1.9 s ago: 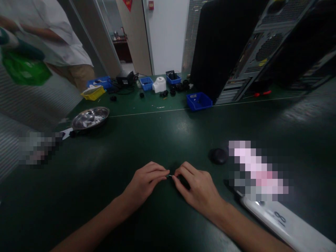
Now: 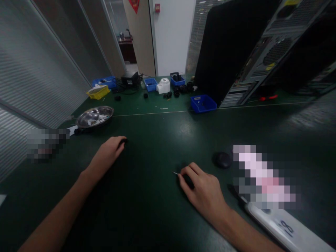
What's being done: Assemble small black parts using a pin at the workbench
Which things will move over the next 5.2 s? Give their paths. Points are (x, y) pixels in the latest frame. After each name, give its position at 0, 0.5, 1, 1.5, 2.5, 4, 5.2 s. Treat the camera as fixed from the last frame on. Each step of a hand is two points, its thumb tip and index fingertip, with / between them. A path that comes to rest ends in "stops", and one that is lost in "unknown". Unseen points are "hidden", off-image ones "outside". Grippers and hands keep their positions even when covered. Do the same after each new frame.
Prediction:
thin metal pin: (176, 174) (176, 174) (176, 173) (176, 173) (176, 174) hidden (173, 179)
small black plastic part: (125, 141) (105, 136) (106, 136) (106, 137) (113, 137) (171, 182) (169, 180)
left hand: (124, 146)/(127, 140) (104, 139)/(105, 134) (103, 138)/(105, 135) (101, 140)/(107, 137) (113, 140)/(112, 138) (165, 184)/(174, 181) (168, 184)/(174, 178)
right hand: (182, 175)/(182, 177) (182, 175)/(182, 177) (181, 175)/(182, 177) (181, 175)/(182, 178) (181, 175)/(181, 178) (177, 183)/(176, 184) (179, 181)/(178, 182)

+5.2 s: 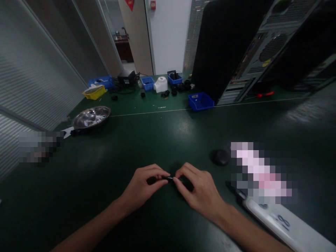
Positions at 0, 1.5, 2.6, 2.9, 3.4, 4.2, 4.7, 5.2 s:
thin metal pin: (171, 178) (180, 162) (179, 160) (179, 160) (178, 161) (178, 161) (177, 163) (174, 172)
small black plastic part: (167, 178) (169, 178) (106, 138) (106, 138) (107, 137) (107, 138) (112, 136) (170, 173)
left hand: (167, 182)/(172, 177) (166, 182)/(174, 175) (104, 141)/(106, 138) (104, 140)/(104, 136) (103, 141)/(105, 137) (105, 141)/(106, 138) (111, 138)/(111, 137) (166, 176)/(169, 176)
right hand: (177, 179)/(177, 181) (185, 166)/(185, 168) (185, 164)/(186, 167) (185, 164)/(186, 167) (186, 164)/(186, 167) (185, 164)/(185, 167) (183, 166)/(185, 168) (180, 172)/(181, 175)

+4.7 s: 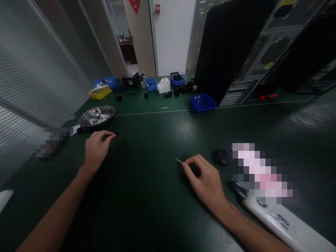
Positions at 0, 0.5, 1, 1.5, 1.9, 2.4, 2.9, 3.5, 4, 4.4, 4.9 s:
thin metal pin: (179, 161) (176, 169) (175, 172) (174, 172) (173, 175) (178, 169) (179, 167) (170, 182) stops
small black plastic part: (117, 134) (172, 171) (170, 171) (170, 171) (172, 176) (173, 172) (170, 164) (178, 164) (177, 164) (119, 140) (112, 141)
left hand: (116, 136)/(116, 135) (168, 173)/(171, 174) (167, 173)/(173, 170) (167, 174)/(172, 171) (169, 178)/(175, 174) (168, 175)/(179, 166) (166, 165)/(175, 161) (175, 164)/(183, 165) (176, 164)/(182, 166) (119, 143)/(121, 138) (109, 143)/(110, 139)
right hand: (185, 164)/(186, 167) (182, 170)/(183, 173) (181, 173)/(181, 175) (180, 173)/(180, 176) (179, 176)/(178, 177) (182, 170)/(183, 173) (184, 169)/(185, 172) (176, 182)/(176, 184) stops

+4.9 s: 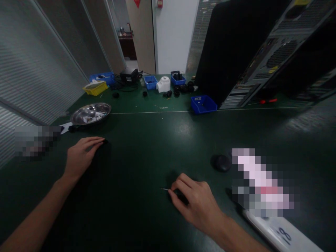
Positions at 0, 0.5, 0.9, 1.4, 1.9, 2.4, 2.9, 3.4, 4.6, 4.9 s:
thin metal pin: (166, 190) (165, 189) (166, 185) (167, 179) (160, 178) (159, 181) (164, 179) (168, 177) (177, 169) (177, 169)
small black plastic part: (106, 141) (104, 141) (104, 141) (157, 175) (155, 175) (156, 181) (159, 185) (161, 181) (110, 135) (110, 136)
left hand: (102, 144)/(103, 139) (99, 145)/(102, 141) (104, 144)/(103, 142) (151, 178)/(156, 179) (150, 179)/(155, 179) (150, 183)/(161, 181) (154, 187)/(164, 183) (155, 186)/(167, 175) (107, 137)/(109, 133) (107, 138)/(109, 134)
right hand: (173, 192)/(172, 194) (172, 193)/(172, 194) (173, 187)/(173, 189) (173, 181)/(173, 183) (165, 179)/(167, 182) (164, 182)/(164, 184) (164, 185)/(164, 186) (173, 178)/(173, 180) (182, 170)/(183, 173) (182, 170)/(183, 173)

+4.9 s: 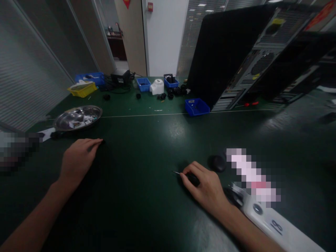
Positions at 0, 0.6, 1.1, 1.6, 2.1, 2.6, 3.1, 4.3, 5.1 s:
thin metal pin: (177, 173) (177, 172) (177, 173) (174, 179) (172, 183) (169, 183) hidden (179, 171) (180, 171)
small black plastic part: (103, 142) (102, 143) (103, 145) (167, 183) (167, 185) (167, 185) (171, 188) (139, 154) (99, 140)
left hand: (100, 145)/(101, 140) (99, 146)/(99, 141) (102, 147)/(100, 144) (166, 186)/(165, 189) (163, 187)/(171, 183) (163, 187)/(172, 183) (165, 190)/(175, 186) (138, 159)/(141, 151) (96, 143)/(98, 139)
right hand: (183, 174)/(184, 176) (184, 175)/(184, 176) (183, 175)/(184, 177) (181, 180)/(182, 182) (177, 184)/(178, 186) (176, 185)/(176, 187) (175, 186)/(175, 188) (185, 173)/(186, 175) (185, 173)/(186, 175)

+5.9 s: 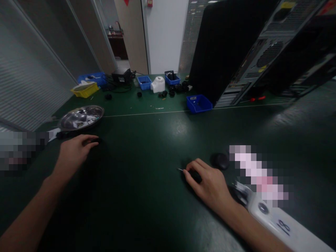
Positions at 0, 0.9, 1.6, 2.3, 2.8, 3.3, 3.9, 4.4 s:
thin metal pin: (181, 169) (180, 169) (180, 170) (179, 172) (174, 183) (173, 184) hidden hidden
small black plastic part: (99, 141) (99, 139) (99, 140) (171, 184) (169, 182) (170, 185) (174, 185) (171, 182)
left hand: (95, 142)/(96, 138) (94, 143)/(98, 138) (94, 142)/(95, 141) (165, 186)/(170, 186) (163, 186)/(172, 181) (165, 188)/(174, 185) (167, 188)/(177, 184) (169, 188)/(179, 173)
right hand: (186, 171)/(187, 173) (186, 171)/(187, 173) (185, 171)/(186, 173) (185, 174)/(186, 176) (180, 184)/(180, 184) (178, 186)/(178, 187) (177, 186)/(176, 187) (184, 176)/(184, 177)

